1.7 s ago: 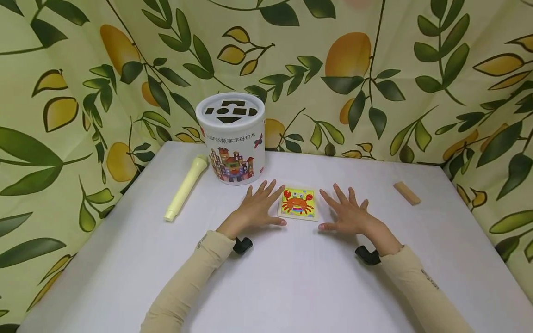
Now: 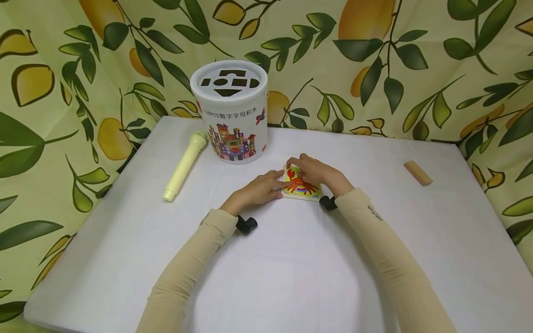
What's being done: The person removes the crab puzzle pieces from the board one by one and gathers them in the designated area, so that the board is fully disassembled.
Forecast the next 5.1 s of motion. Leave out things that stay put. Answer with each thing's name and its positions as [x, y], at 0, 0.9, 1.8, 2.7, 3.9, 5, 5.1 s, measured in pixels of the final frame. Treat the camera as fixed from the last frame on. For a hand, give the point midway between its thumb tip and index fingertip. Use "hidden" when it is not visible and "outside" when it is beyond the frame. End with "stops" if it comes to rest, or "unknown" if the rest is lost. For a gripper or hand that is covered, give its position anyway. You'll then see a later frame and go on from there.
puzzle piece with red crab claw: [291, 173] [291, 172] [308, 161] [334, 171] stops
right hand: [296, 171] [295, 171] [316, 159] [342, 169] [300, 174] stops

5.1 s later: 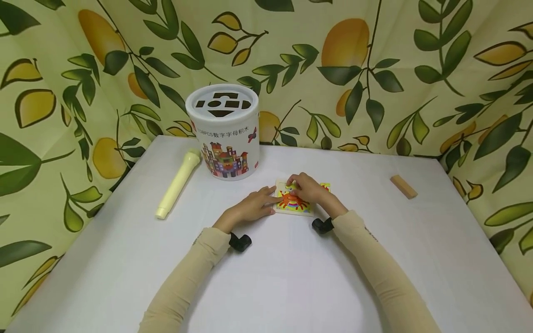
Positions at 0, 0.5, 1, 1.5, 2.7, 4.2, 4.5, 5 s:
puzzle piece with crab eyes: [292, 187] [293, 187] [292, 187] [293, 185] [317, 178] [338, 185] [343, 188] [343, 188]
right hand: [292, 190] [291, 190] [291, 190] [294, 186] [325, 176] [328, 183] [308, 191] [305, 193]

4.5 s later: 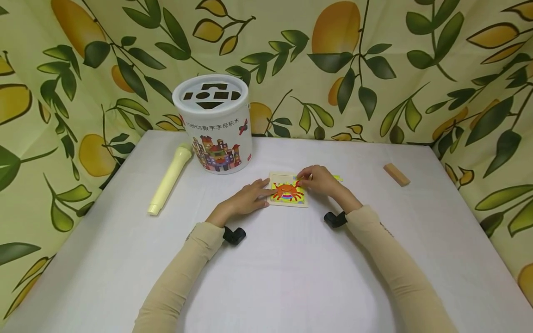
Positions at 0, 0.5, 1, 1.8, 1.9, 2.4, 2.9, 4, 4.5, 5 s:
puzzle piece with red claw and blue corner: [299, 182] [299, 181] [300, 179] [299, 181] [299, 180] [328, 173] [354, 179] stops
right hand: [302, 182] [298, 184] [299, 184] [301, 176] [303, 176] [334, 167] [362, 174] [313, 174] [281, 184] [281, 186]

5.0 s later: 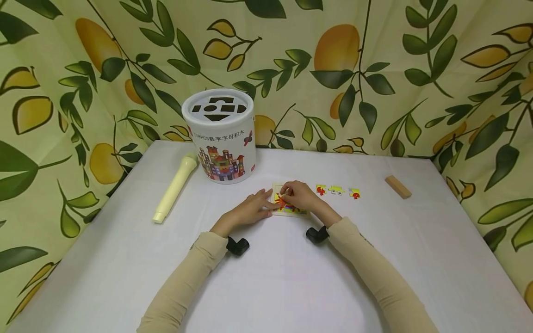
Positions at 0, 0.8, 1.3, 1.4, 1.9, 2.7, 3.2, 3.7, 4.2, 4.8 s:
puzzle piece with crab's left side: [281, 198] [280, 197] [281, 197] [282, 196] [301, 190] [323, 202] [322, 202] hidden hidden hidden
right hand: [284, 197] [285, 194] [286, 195] [286, 194] [307, 188] [329, 199] [325, 197] [300, 195] [293, 197] [294, 196]

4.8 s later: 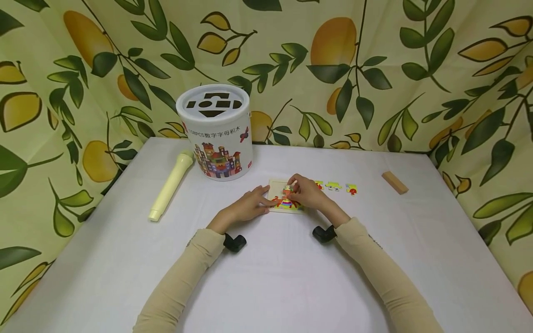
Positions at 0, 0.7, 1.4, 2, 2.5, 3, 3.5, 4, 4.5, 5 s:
puzzle piece with orange crab body: [288, 192] [292, 191] [336, 198] [336, 200] hidden hidden hidden hidden hidden hidden
right hand: [291, 192] [299, 188] [348, 193] [346, 195] [316, 192] [296, 198] [300, 197] [302, 195] [304, 195] [309, 191]

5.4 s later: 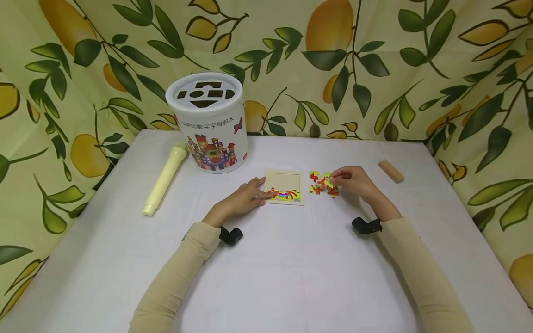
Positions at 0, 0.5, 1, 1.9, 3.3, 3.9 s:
puzzle piece with crab's right side: [326, 182] [349, 191] stops
corner puzzle piece with crab legs: [272, 194] [272, 194] [272, 194] [273, 193] [273, 193] [313, 199]
right hand: [335, 180] [359, 188] [358, 188] [277, 188] [278, 188] [320, 195]

